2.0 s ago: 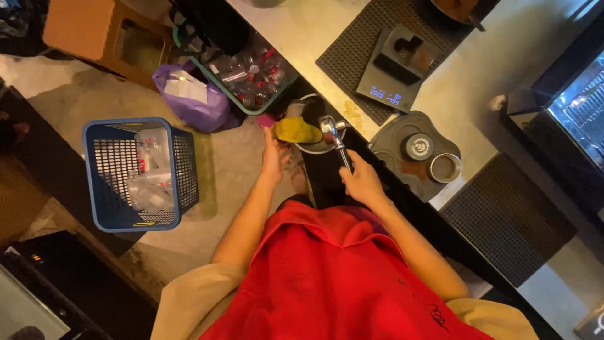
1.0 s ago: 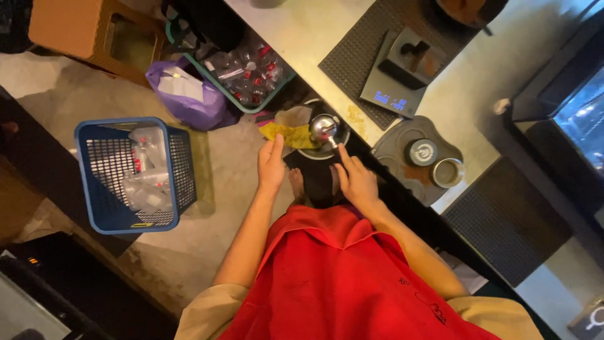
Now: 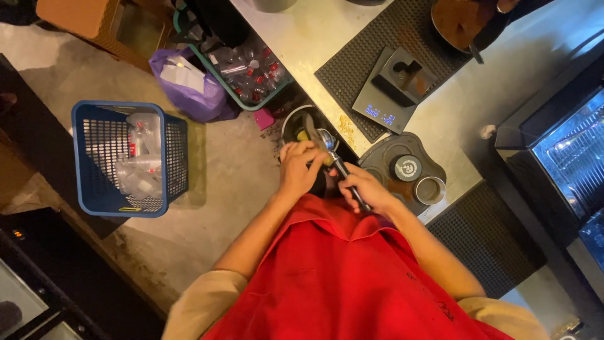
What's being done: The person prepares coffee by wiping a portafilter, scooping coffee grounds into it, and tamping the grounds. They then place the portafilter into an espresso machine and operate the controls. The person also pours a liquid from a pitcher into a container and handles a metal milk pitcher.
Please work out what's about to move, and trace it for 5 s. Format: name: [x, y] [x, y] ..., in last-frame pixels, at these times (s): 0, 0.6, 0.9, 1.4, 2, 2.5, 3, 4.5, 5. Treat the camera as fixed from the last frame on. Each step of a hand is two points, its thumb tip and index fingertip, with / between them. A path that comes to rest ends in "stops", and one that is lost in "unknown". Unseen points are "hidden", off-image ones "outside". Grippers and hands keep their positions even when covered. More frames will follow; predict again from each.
yellow cleaning cloth: [311, 140] [314, 137] [314, 143] [275, 137] [291, 134] [291, 134] [291, 134] hidden hidden
steel portafilter with black handle: [337, 162] [338, 162] [334, 155] [322, 146] [343, 210] [465, 244] [490, 240] [435, 88] [435, 88]
metal dosing ring: [430, 191] [430, 191] [430, 191] [430, 191] [430, 191] [438, 194] [495, 222] [417, 70] [417, 70]
metal spoon: [474, 51] [474, 51] [474, 51] [474, 51] [474, 51] [474, 51] [474, 51] [474, 51] [476, 36]
left hand: [325, 155]/[323, 160] [303, 170]/[318, 144] [324, 174]/[327, 143] [244, 129]/[246, 132] [359, 205]/[373, 180] [424, 205]/[459, 185] [479, 243]/[516, 205] [374, 63]/[376, 31] [372, 58]/[371, 46]
right hand: [344, 183]/[332, 176] [343, 186]/[333, 177] [335, 181]/[330, 174] [330, 176]/[331, 153] [335, 216]/[331, 213] [464, 262]/[467, 252] [499, 260]/[491, 248] [396, 143]/[406, 123] [477, 54]/[479, 74]

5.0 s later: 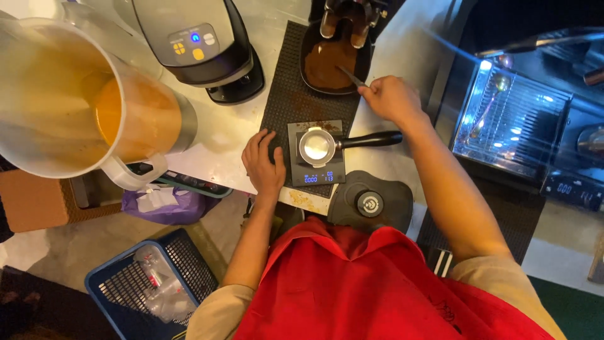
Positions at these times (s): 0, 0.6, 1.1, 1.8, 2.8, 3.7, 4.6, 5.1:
metal spoon: [351, 76] [362, 54] [357, 63] [364, 69] [363, 120] [361, 61] [353, 79] [365, 109]
left hand: [279, 146]/[274, 134] [279, 146]/[277, 138] [279, 146]/[279, 140] [280, 145]/[280, 141] stops
right hand: [360, 91]/[373, 105] [376, 74]/[369, 60] [374, 78]/[369, 68] [385, 81]/[379, 78] [411, 119]/[395, 123] [379, 69]/[369, 63] [377, 86]/[364, 82] [410, 108]/[396, 112]

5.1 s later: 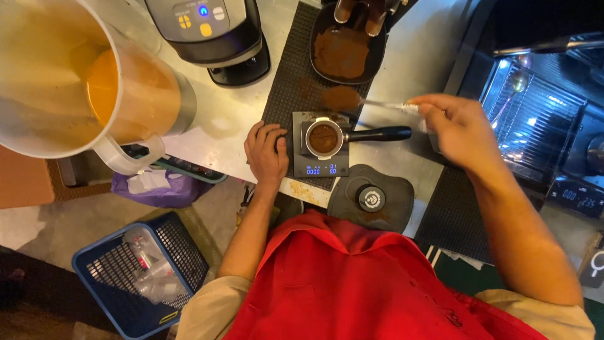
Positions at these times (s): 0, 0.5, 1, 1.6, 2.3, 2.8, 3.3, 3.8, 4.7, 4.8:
metal spoon: [375, 103] [372, 79] [369, 59] [365, 74] [368, 119] [401, 87] [385, 65] [363, 66] [395, 76] [385, 71]
right hand: [424, 106]/[407, 109] [433, 151]/[418, 131] [386, 65]/[375, 58] [390, 79]/[379, 77] [416, 128]/[405, 124] [445, 122]/[433, 106] [407, 77]/[397, 68] [400, 76]/[388, 70] [426, 102]/[416, 88] [412, 86]/[402, 76]

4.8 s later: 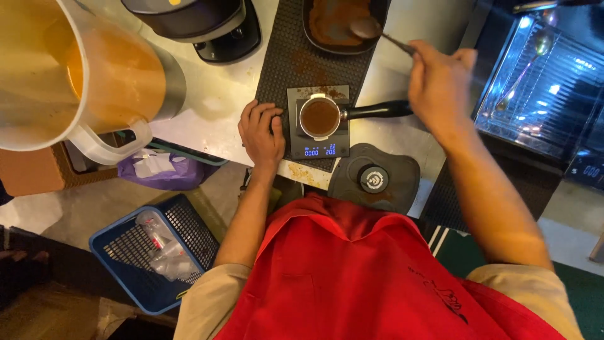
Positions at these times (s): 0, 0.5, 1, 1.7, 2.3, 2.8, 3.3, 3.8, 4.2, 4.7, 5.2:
metal spoon: [389, 38] [360, 36] [360, 36] [360, 36] [360, 36] [360, 36] [360, 36] [360, 36] [360, 36] [360, 36] hidden
left hand: [276, 116]/[281, 112] [263, 124]/[265, 105] [471, 218]/[478, 207] [501, 207]/[501, 187] [500, 208]/[500, 188] [498, 208]/[500, 187] [501, 208]/[501, 188] [500, 208]/[501, 188] [500, 208]/[500, 188] [502, 209]/[502, 188] [507, 212]/[508, 191]
right hand: [418, 55]/[407, 44] [411, 130]/[410, 119] [493, 204]/[497, 193] [508, 208]/[526, 191] [506, 207]/[525, 190] [507, 207]/[524, 191] [509, 208]/[526, 191] [509, 208]/[527, 190] [510, 208]/[527, 191] [510, 209]/[528, 191] outside

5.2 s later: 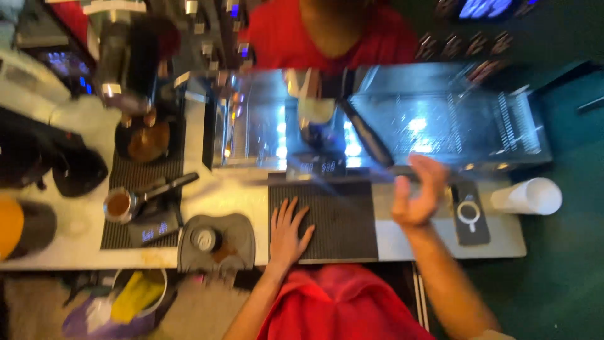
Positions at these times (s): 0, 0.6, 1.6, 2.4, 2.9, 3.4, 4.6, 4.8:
metal milk pitcher: [317, 120] [317, 120] [317, 119] [278, 170] [127, 209] outside outside outside
black digital scale: [316, 159] [316, 159] [317, 159] [352, 156] hidden hidden hidden hidden
left hand: [314, 225]/[308, 208] [294, 201]/[283, 183] [319, 182]/[288, 157] [279, 242]/[277, 232] [129, 284]/[131, 276] [71, 257]/[59, 248] [67, 246]/[66, 235] [63, 251]/[68, 241]
right hand: [396, 178]/[409, 161] [402, 158]/[398, 152] [335, 132]/[328, 147] [306, 177]/[313, 194] [140, 207]/[157, 218] outside outside outside

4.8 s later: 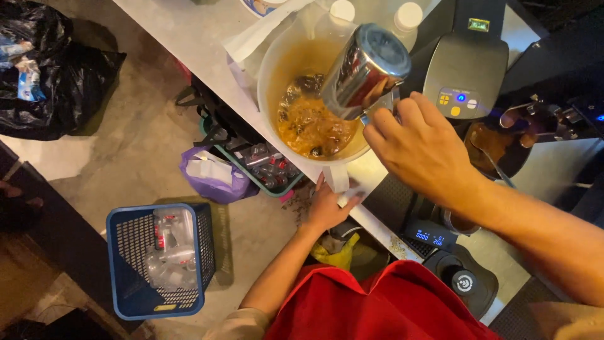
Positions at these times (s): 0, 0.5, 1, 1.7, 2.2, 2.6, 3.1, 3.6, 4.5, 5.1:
metal milk pitcher: [365, 72] [453, 117] [531, 215] [553, 253] [526, 253] [527, 259] [517, 261] [565, 300] outside outside
large clear plastic measuring jug: [321, 93] [321, 86] [314, 89] [308, 92] [313, 90] [314, 94] [310, 96] [273, 80] stops
left hand: [359, 198]/[359, 186] [354, 183]/[360, 187] [381, 166]/[384, 185] [399, 134]/[409, 146] [405, 125]/[404, 130] [415, 112]/[408, 127] [412, 152]/[388, 126] [495, 317]/[495, 321] outside outside/[561, 339]
right hand: [384, 121]/[390, 138] [466, 170]/[446, 181] [540, 253]/[525, 259] [564, 289]/[546, 288] [543, 288]/[524, 290] [548, 296]/[531, 298] [539, 296]/[524, 301] [585, 333]/[564, 337] outside outside

